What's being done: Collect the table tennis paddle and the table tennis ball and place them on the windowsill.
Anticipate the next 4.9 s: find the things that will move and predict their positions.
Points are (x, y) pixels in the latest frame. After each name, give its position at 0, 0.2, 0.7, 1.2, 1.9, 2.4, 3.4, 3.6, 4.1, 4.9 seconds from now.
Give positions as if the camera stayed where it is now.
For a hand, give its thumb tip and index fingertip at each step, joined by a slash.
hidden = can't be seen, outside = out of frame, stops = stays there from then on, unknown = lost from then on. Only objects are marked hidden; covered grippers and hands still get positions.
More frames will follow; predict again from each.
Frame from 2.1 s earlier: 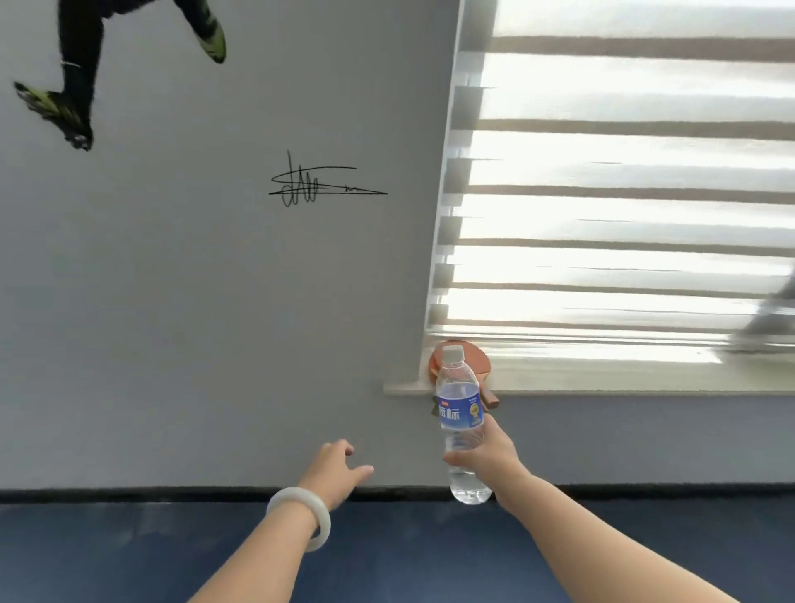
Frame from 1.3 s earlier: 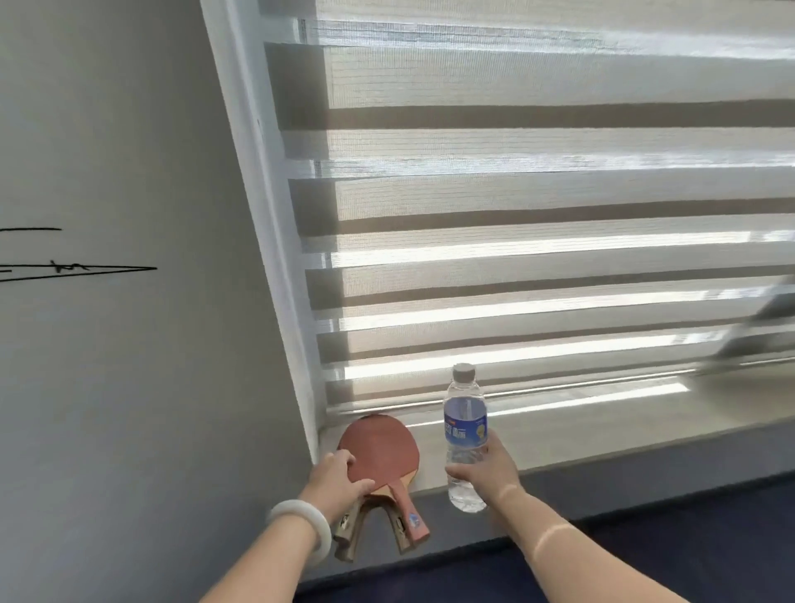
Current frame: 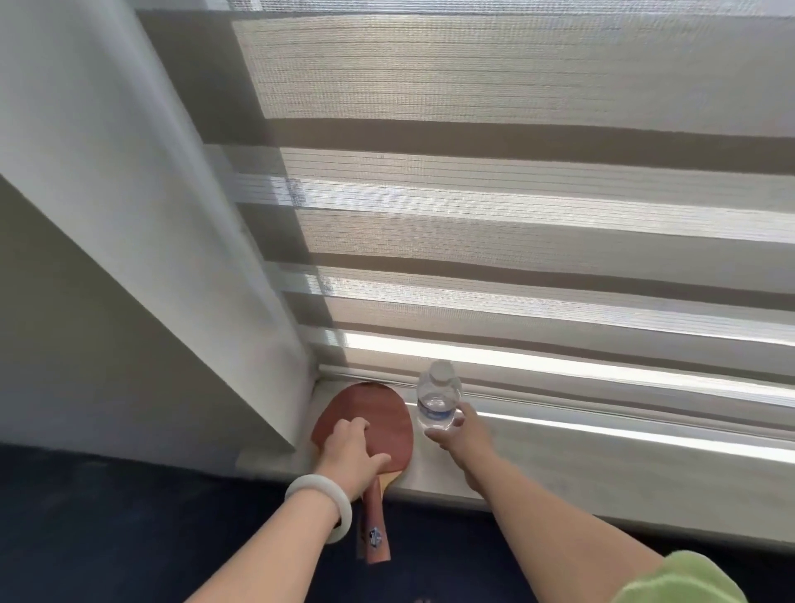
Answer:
left hand: (388, 451)/(367, 420) (386, 455)/(365, 423) (391, 456)/(368, 421) (313, 492)/(287, 462) outside unknown
right hand: (424, 432)/(446, 402) (422, 429)/(443, 395) (433, 453)/(450, 430) (344, 492)/(347, 461) outside unknown

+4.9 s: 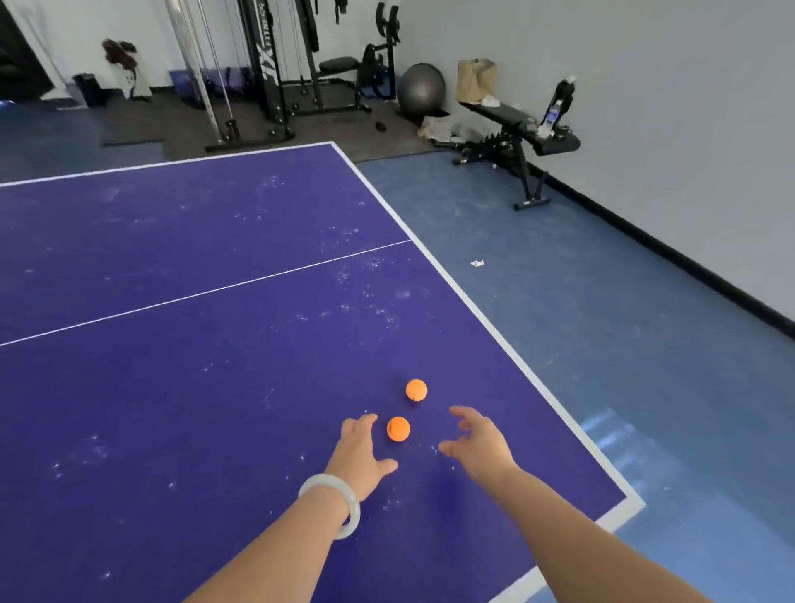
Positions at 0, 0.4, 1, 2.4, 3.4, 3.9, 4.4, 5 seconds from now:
orange table tennis ball: (416, 390) (416, 390) (430, 417) hidden hidden hidden hidden hidden
left hand: (392, 459)/(375, 412) (409, 438)/(388, 394) (401, 441)/(393, 426) unknown
right hand: (442, 443)/(452, 409) (413, 406)/(410, 365) (420, 431)/(419, 406) unknown

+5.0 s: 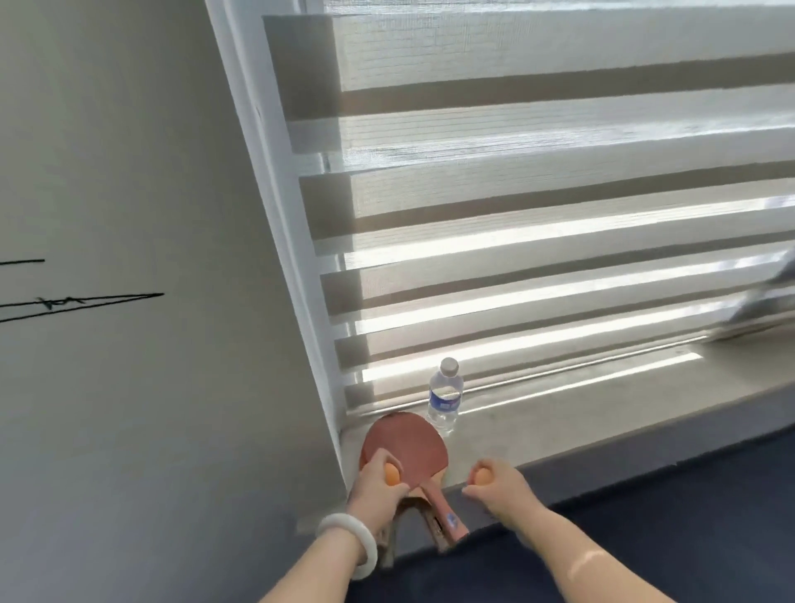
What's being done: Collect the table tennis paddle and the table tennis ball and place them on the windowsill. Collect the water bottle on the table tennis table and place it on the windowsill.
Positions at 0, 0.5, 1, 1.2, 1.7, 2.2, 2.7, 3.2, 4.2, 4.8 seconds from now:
orange table tennis ball: (391, 474) (366, 432) (351, 420) (351, 418) (352, 428) (357, 435) (357, 435) (357, 435) hidden hidden
orange table tennis ball: (482, 476) (415, 434) (382, 419) (371, 426) (374, 421) (374, 421) (374, 421) (374, 421) hidden hidden
left hand: (406, 489)/(399, 477) (375, 433)/(376, 422) (360, 407)/(360, 411) (361, 404)/(363, 414) (362, 413)/(356, 420) (364, 441)/(350, 435) (369, 435)/(349, 429) (371, 462)/(349, 458) unknown
right hand: (463, 495)/(469, 492) (409, 449)/(408, 439) (376, 433)/(377, 412) (377, 444)/(378, 425) (384, 449)/(381, 426) (395, 454)/(393, 431) (405, 454)/(405, 429) (411, 472)/(403, 447) unknown

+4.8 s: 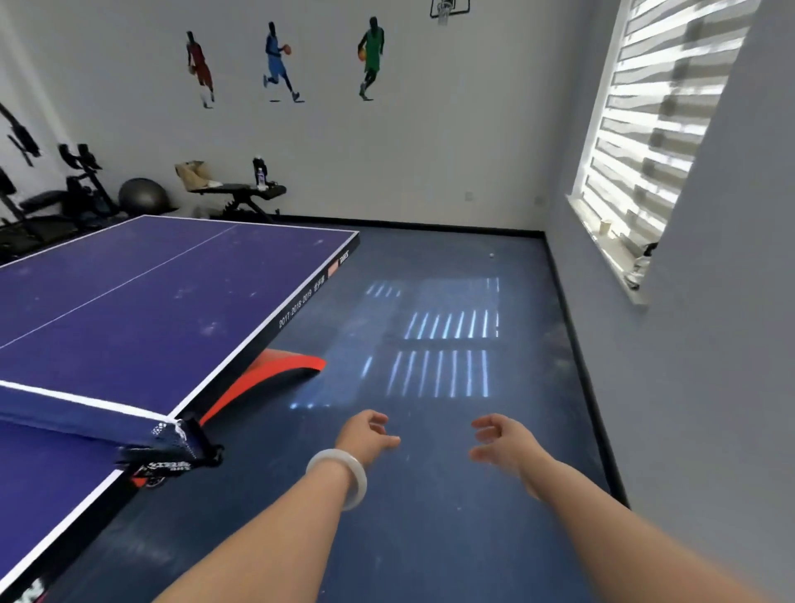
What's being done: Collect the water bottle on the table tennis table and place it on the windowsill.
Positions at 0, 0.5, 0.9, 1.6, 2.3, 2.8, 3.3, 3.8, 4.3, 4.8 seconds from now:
left hand: (396, 442)/(385, 425) (381, 319)/(371, 312) (374, 240)/(368, 235) (370, 188)/(362, 186) (343, 175)/(336, 175) (312, 174)/(303, 175) (253, 165)/(243, 166) (204, 164)/(196, 167) (142, 174)/(133, 177) (80, 184)/(69, 188)
right hand: (470, 458)/(472, 431) (426, 314)/(427, 304) (408, 232)/(412, 226) (392, 186)/(391, 182) (358, 172)/(356, 170) (322, 169)/(320, 171) (259, 162)/(254, 163) (211, 162)/(206, 164) (144, 168)/(137, 170) (80, 179)/(69, 182)

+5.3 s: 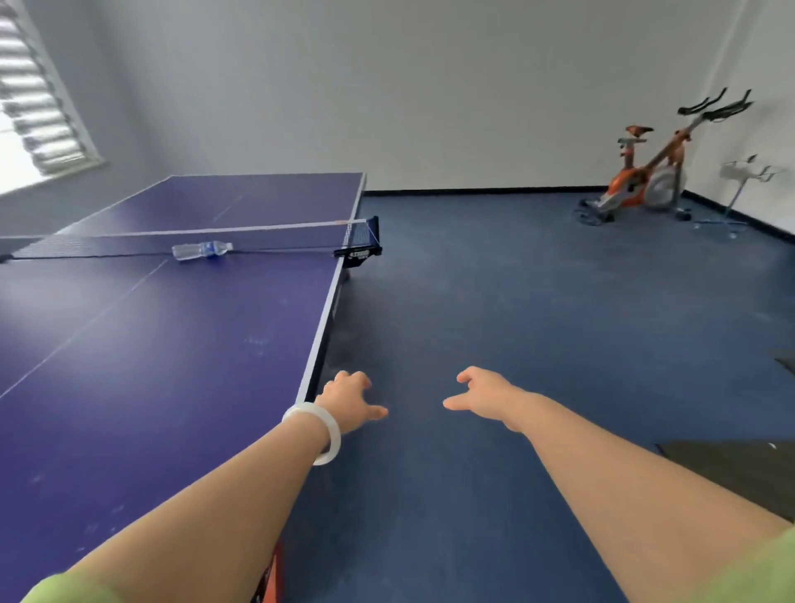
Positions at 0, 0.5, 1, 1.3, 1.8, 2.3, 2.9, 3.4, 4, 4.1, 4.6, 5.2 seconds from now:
clear water bottle with blue label: (201, 251) (201, 251) (201, 251) (201, 251) (201, 251) (201, 251) (201, 251) (225, 255) (264, 265) (269, 267) (295, 273) (302, 276)
left hand: (387, 409)/(368, 384) (339, 307)/(323, 300) (327, 263)/(309, 263) (307, 260)/(289, 262) (270, 251)/(254, 254) (241, 264)/(223, 271) (247, 276)/(226, 295) (243, 277)/(211, 277) (273, 280)/(250, 279) (274, 276)/(258, 275) (294, 274)/(276, 264) (310, 279)/(292, 276)
right hand: (443, 401)/(458, 377) (370, 294)/(375, 284) (351, 249)/(350, 245) (321, 243)/(318, 241) (283, 242)/(281, 243) (241, 245)/(236, 243) (221, 255)/(224, 248) (249, 259)/(250, 254) (295, 265)/(291, 259) (299, 265)/(296, 260) (319, 266)/(311, 261) (328, 270)/(325, 266)

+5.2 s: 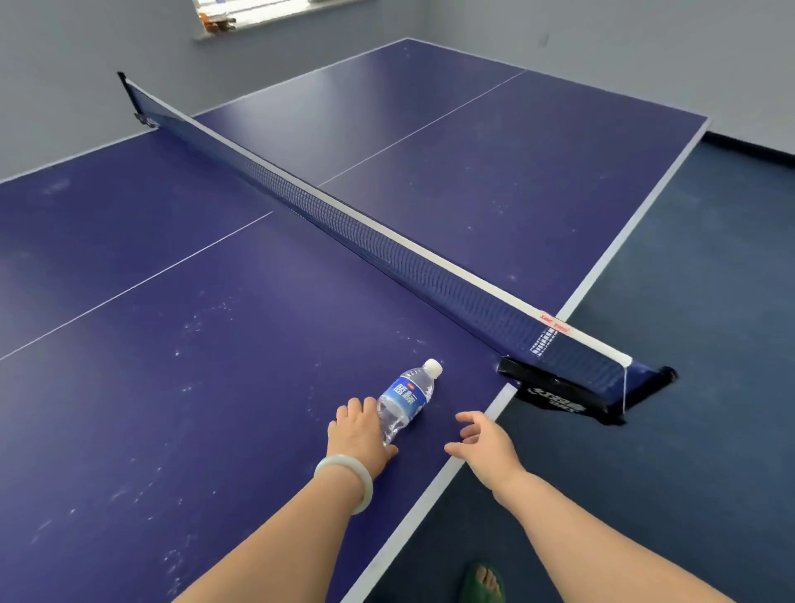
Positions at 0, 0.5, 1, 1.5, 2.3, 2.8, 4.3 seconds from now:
clear water bottle with blue label: (400, 405) (490, 453) outside outside outside outside (604, 11)
left hand: (398, 443)/(374, 408) (503, 505)/(487, 451) outside outside outside outside outside/(612, 6)
right hand: (447, 449)/(455, 421) (542, 504)/(554, 483) outside outside outside outside (629, 3)/(622, 2)

